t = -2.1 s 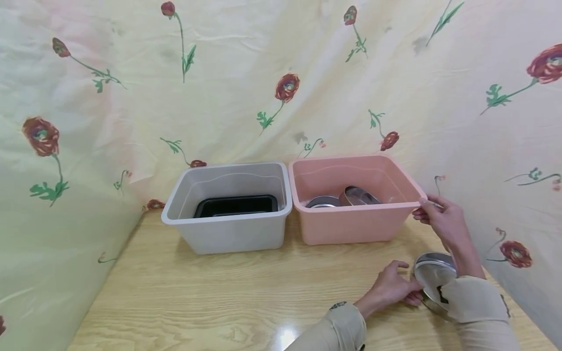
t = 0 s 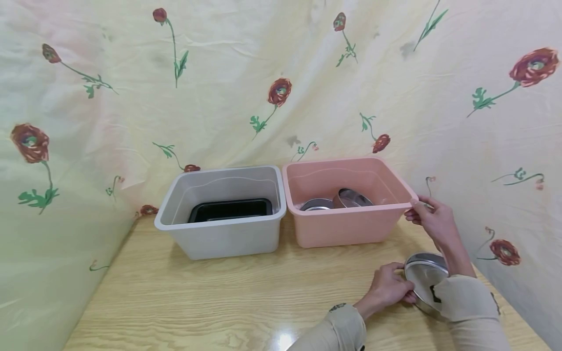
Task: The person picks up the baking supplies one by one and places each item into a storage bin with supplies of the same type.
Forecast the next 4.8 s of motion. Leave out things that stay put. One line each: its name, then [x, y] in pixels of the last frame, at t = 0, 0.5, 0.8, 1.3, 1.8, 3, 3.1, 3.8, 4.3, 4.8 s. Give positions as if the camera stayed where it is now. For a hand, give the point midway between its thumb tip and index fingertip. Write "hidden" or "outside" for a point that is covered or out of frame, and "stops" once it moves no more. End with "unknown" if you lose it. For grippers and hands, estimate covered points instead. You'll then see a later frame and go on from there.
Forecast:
round stainless steel flour sieve: [429, 282] [425, 277] [421, 275] [417, 270] [413, 269] [396, 261] [396, 260] [395, 259] stops
left hand: [423, 277] [413, 268] [408, 264] [400, 261] [393, 258] [376, 253] [375, 252] [372, 250] stops

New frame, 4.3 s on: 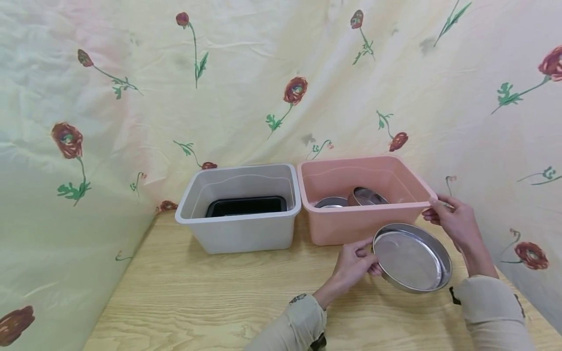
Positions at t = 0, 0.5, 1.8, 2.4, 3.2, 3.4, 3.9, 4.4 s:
round stainless steel flour sieve: [412, 258] [410, 257] [409, 251] [411, 248] [411, 241] [412, 239] [415, 237] [416, 231]
left hand: [388, 248] [386, 246] [384, 240] [385, 238] [384, 231] [385, 229] [386, 227] [386, 221]

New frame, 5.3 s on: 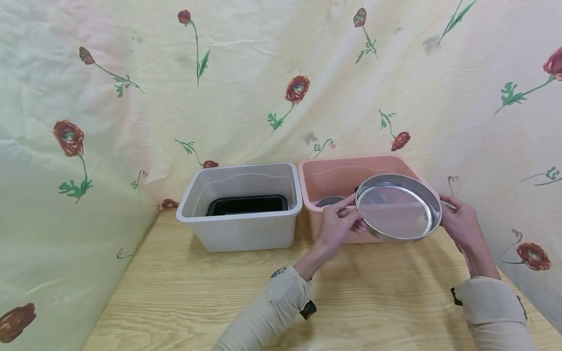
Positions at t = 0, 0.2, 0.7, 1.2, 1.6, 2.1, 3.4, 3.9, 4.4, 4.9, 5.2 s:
round stainless steel flour sieve: [398, 208] [392, 203] [380, 192] [373, 189] [370, 185] [367, 182] [363, 179] [355, 188] [337, 196] stops
left hand: [371, 203] [366, 198] [357, 190] [353, 187] [350, 184] [349, 181] [350, 177] [348, 175] [337, 170] [322, 171] [314, 178]

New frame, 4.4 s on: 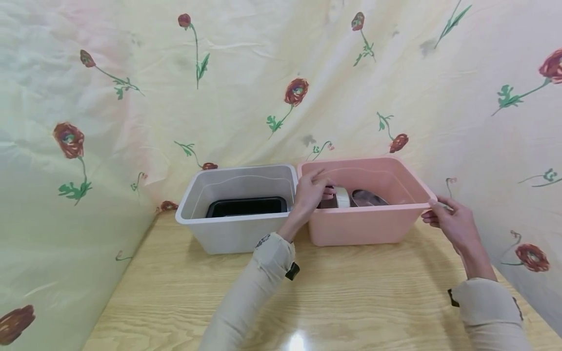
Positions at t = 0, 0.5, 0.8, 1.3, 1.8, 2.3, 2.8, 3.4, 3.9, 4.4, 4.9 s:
left hand: [336, 171] [321, 173] [313, 179] [300, 195] [280, 208] [265, 222] [258, 236] [251, 253] unknown
right hand: [440, 198] [440, 198] [439, 198] [438, 199] [439, 210] [414, 229] [381, 245] [363, 260] [361, 262] unknown

